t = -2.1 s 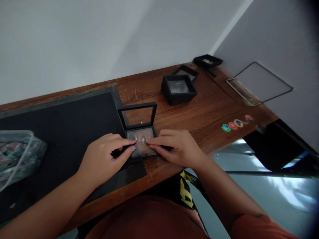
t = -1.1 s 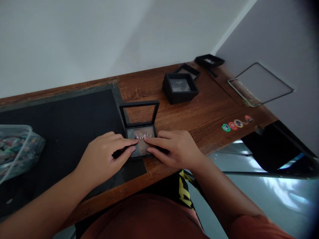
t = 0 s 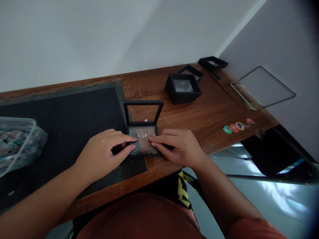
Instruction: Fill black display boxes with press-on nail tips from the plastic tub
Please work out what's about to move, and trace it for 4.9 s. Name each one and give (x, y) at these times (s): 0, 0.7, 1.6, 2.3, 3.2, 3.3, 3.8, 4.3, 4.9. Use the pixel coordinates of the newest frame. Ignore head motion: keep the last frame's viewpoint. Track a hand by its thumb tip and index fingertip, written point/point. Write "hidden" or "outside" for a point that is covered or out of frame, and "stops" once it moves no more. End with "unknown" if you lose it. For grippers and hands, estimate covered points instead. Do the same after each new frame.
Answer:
left hand: (133, 144)/(136, 142) (132, 145)/(136, 142) (132, 145)/(134, 142) (144, 156)/(142, 140) (141, 150)/(141, 140) (140, 151)/(141, 140) (133, 146)/(133, 128) (133, 143)/(121, 113) (142, 159)/(118, 106)
right hand: (154, 143)/(149, 141) (156, 141)/(151, 141) (155, 145)/(150, 143) (154, 145)/(151, 143) (149, 152)/(147, 134) (151, 150)/(148, 134) (157, 137)/(152, 136) (156, 141)/(151, 138) (160, 135)/(174, 98)

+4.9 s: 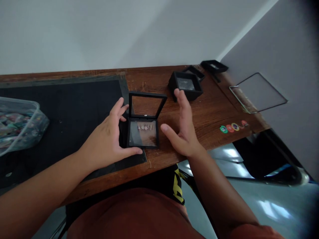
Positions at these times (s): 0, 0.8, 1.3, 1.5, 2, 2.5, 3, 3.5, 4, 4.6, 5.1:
pink press-on nail tip: hidden hidden hidden hidden hidden (134, 140) (143, 147) (144, 146) (145, 145) (139, 135) (139, 139)
left hand: (141, 151)/(123, 95) (4, 132)/(10, 116) (12, 127)/(23, 126) (12, 117)/(18, 119) (25, 99)/(27, 98) (134, 136)/(137, 141) (138, 141)/(144, 147) (141, 147)/(149, 140) (145, 149)/(148, 140) (138, 141)/(137, 133) (138, 144)/(135, 137)
right hand: (161, 127)/(179, 91) (159, 126)/(170, 96) (171, 123)/(191, 94) (174, 123)/(190, 97) (171, 124)/(182, 101) (153, 137)/(154, 135) (139, 150)/(142, 144) (145, 145)/(149, 146) (148, 152)/(147, 148) (178, 136)/(164, 123) (176, 134)/(163, 125)

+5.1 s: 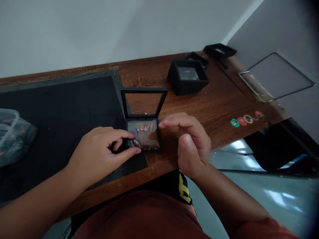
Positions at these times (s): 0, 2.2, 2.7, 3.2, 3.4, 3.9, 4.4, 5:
dark teal press-on nail tip: hidden hidden hidden hidden hidden (142, 149) (139, 154) (136, 167)
right hand: (180, 137)/(162, 126) (179, 192)/(146, 159) (190, 191)/(148, 158) (160, 179)/(150, 162) (146, 173)/(149, 162) (139, 157)/(144, 154) (140, 156)/(141, 150) (138, 174)/(136, 159)

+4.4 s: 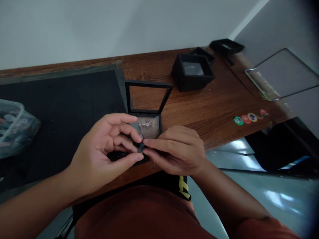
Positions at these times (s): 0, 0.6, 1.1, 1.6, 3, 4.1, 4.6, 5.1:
dark teal press-on nail tip: (141, 147) (138, 159) (140, 164) (147, 157) (154, 132) (148, 137) hidden hidden
left hand: (141, 154)/(138, 121) (145, 168)/(141, 119) (144, 171)/(145, 120) (137, 146)/(140, 121) (137, 145)/(141, 140) (137, 144)/(138, 138) stops
right hand: (142, 150)/(144, 143) (140, 167)/(139, 153) (140, 171)/(142, 160) (148, 159)/(148, 151) (156, 134)/(158, 137) (149, 144)/(146, 143) (150, 141)/(147, 137) (148, 138)/(148, 137)

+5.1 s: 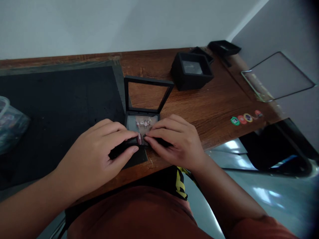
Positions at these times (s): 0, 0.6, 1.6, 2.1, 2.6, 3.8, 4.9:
left hand: (136, 145)/(138, 136) (139, 152)/(144, 142) (124, 129)/(126, 122) (111, 123)/(115, 113) (107, 121)/(110, 116) (118, 126)/(121, 121) (121, 127)/(117, 123)
right hand: (147, 137)/(146, 137) (155, 131)/(149, 131) (159, 124)/(155, 123) (154, 123)/(149, 119) (155, 124)/(151, 120) (152, 120)/(149, 121) (148, 129)/(149, 132)

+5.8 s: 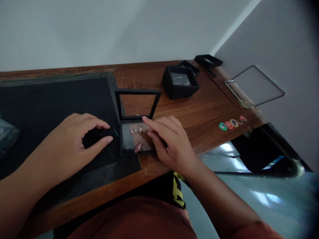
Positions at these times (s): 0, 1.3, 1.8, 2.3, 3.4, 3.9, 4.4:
dark teal press-on nail tip: (116, 133) hidden hidden hidden (132, 144) (136, 144) (136, 144)
left hand: (112, 137)/(109, 129) (115, 135)/(113, 132) (101, 121)/(105, 121) (121, 140)/(130, 138) (125, 145)/(132, 138) (111, 136)/(113, 121) outside
right hand: (151, 132)/(140, 122) (146, 136)/(142, 134) (148, 137)/(146, 128) (146, 138)/(144, 135) (141, 143)/(139, 140) (141, 144)/(139, 143) (151, 142)/(145, 141)

